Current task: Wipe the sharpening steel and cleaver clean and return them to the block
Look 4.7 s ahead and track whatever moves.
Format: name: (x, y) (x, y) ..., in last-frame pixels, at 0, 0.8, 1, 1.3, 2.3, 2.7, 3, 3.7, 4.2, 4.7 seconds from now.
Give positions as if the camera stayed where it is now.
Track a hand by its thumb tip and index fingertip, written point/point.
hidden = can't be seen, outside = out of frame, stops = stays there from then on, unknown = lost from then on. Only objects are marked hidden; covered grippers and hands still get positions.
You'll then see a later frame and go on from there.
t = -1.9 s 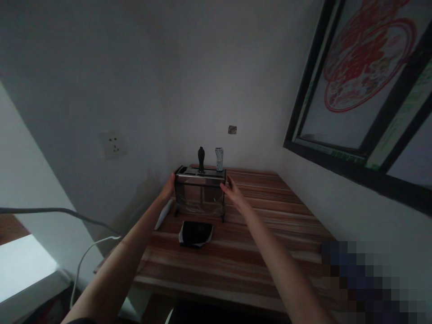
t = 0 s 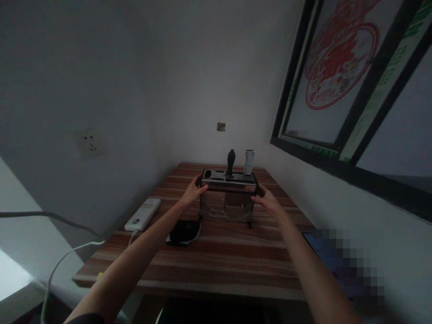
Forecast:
black and white cloth: (184, 233) (184, 233) (184, 233) (184, 233) (224, 253) stops
left hand: (209, 185)/(207, 174) (206, 189)/(203, 176) (200, 190)/(200, 176) (184, 206)/(186, 198) (218, 241)/(220, 235) (213, 234)/(217, 230) (216, 180)/(221, 179) (230, 165)/(234, 169) (233, 177)/(236, 172) (233, 160)/(232, 158)
right hand: (251, 198)/(250, 182) (249, 200)/(248, 185) (250, 199)/(250, 185) (270, 204)/(267, 200) (234, 244)/(230, 229) (234, 245)/(232, 236) stops

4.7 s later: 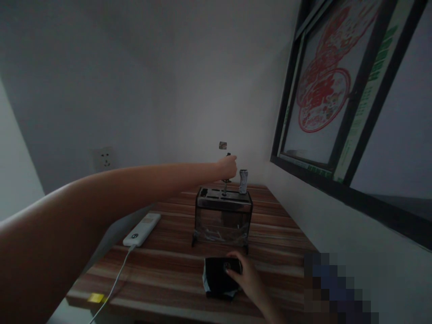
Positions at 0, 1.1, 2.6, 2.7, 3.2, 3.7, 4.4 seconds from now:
black and white cloth: (221, 276) (221, 277) (224, 269) (225, 268) (224, 268) (222, 271) (219, 278)
black-handled sharpening steel: (225, 184) (223, 157) (220, 260) (221, 262) (229, 272) (225, 271) (228, 276)
left hand: (230, 177)/(230, 176) (222, 129)/(221, 134) (219, 306)/(216, 320) (215, 313)/(212, 323) (214, 320)/(221, 318) (214, 316)/outside (217, 322)/outside
right hand: (230, 271)/(227, 258) (230, 272)/(226, 257) (230, 265)/(233, 262) (231, 263)/(235, 260) (233, 262)/(239, 258) (246, 263)/(239, 260) (222, 292)/(220, 268)

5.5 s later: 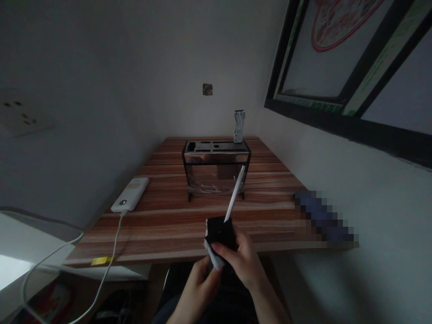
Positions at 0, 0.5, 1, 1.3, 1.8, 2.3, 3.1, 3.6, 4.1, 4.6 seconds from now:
black and white cloth: (220, 238) (222, 236) (235, 217) (251, 199) (260, 188) (225, 203) (228, 208) (254, 186) (277, 171) (266, 176)
black-handled sharpening steel: (227, 218) (229, 217) (229, 233) (233, 233) (234, 232) (232, 189) (236, 194) (234, 209) stops
left hand: (221, 264)/(220, 262) (222, 265)/(226, 270) (223, 270)/(223, 279) (224, 275)/(222, 287) (221, 269)/(219, 281) (221, 228)/(223, 237) (224, 231)/(219, 240) (223, 234)/(226, 233) (226, 236)/(229, 233) (226, 236)/(220, 247)
right hand: (211, 243)/(211, 229) (215, 240)/(212, 232) (231, 215)/(227, 215) (248, 196)/(243, 196) (261, 182)/(255, 183) (219, 202)/(219, 199) (221, 206)/(222, 205) (248, 183)/(245, 183) (278, 163)/(271, 166) (264, 169)/(257, 170)

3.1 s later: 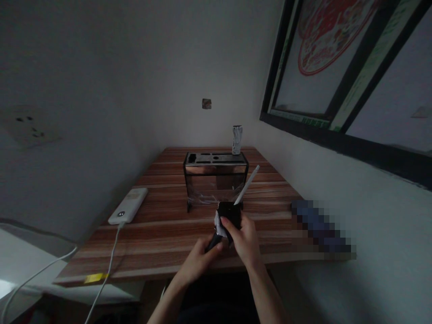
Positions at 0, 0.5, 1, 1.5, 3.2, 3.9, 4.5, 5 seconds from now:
black and white cloth: (228, 219) (252, 197) (273, 182) (264, 187) (242, 203) (266, 183) (236, 202) (221, 220)
black-handled sharpening steel: (236, 204) (233, 220) (239, 219) (236, 220) (230, 219) (235, 219) (225, 218) (225, 206)
left hand: (224, 243)/(219, 252) (223, 246)/(225, 245) (226, 248)/(228, 245) (226, 248)/(220, 260) (223, 244)/(222, 251) (226, 248)/(226, 249) (222, 241)/(220, 249) (221, 238)/(218, 246)
right hand: (222, 217)/(222, 216) (247, 193)/(244, 193) (274, 175)/(267, 177) (262, 180)/(255, 182) (237, 200)/(234, 199) (265, 174)/(258, 177) (232, 198)/(227, 202) (215, 219)/(216, 220)

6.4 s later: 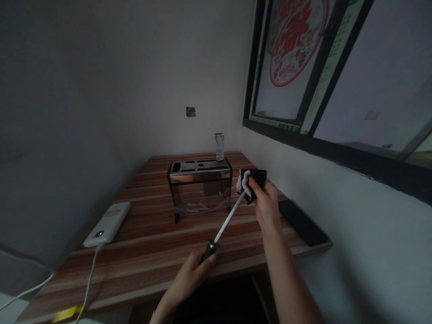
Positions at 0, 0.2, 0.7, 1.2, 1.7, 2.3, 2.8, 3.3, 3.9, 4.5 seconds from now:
black and white cloth: (251, 184) (250, 185) (221, 210) (212, 228) (218, 226) (241, 193) (251, 184) (227, 205) (213, 230) (231, 211)
black-handled sharpening steel: (225, 223) (225, 224) (214, 225) (216, 213) (222, 212) (222, 225) (225, 225) (218, 223) (217, 217) (220, 228)
left hand: (215, 256)/(218, 255) (216, 256)/(217, 260) (212, 249)/(211, 259) (211, 247)/(212, 254) (213, 249)/(215, 254) (212, 254)/(217, 252) (214, 257)/(216, 262) (213, 253)/(215, 257) (212, 250)/(214, 255) (214, 254)/(216, 255)
right hand: (248, 178)/(245, 177) (247, 180)/(243, 180) (215, 208)/(213, 210) (204, 228)/(205, 225) (212, 223)/(212, 224) (236, 190)/(234, 192) (250, 177)/(246, 181) (223, 201)/(219, 207) (206, 230)/(206, 226) (226, 209)/(223, 211)

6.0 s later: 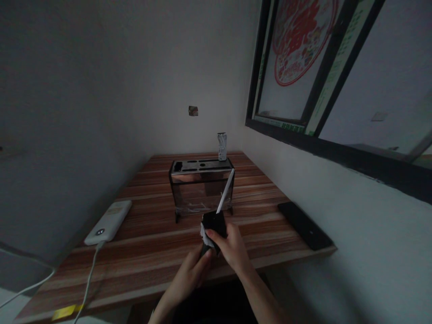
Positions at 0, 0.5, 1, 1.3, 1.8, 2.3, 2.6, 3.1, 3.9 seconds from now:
black and white cloth: (213, 229) (220, 229) (241, 204) (256, 189) (241, 199) (218, 231) (220, 232) (242, 206) (254, 191)
black-handled sharpening steel: (217, 214) (223, 216) (224, 228) (226, 230) (223, 227) (223, 223) (224, 221) (225, 229) (227, 229)
left hand: (211, 251)/(213, 255) (213, 253)/(217, 252) (214, 257)/(217, 254) stops
right hand: (206, 228)/(207, 226) (212, 228)/(211, 226) (235, 202)/(232, 202) (251, 185)/(247, 185) (238, 195)/(233, 198) (210, 234)/(210, 228) (212, 233)/(212, 227) (237, 203)/(235, 205) (252, 185)/(246, 188)

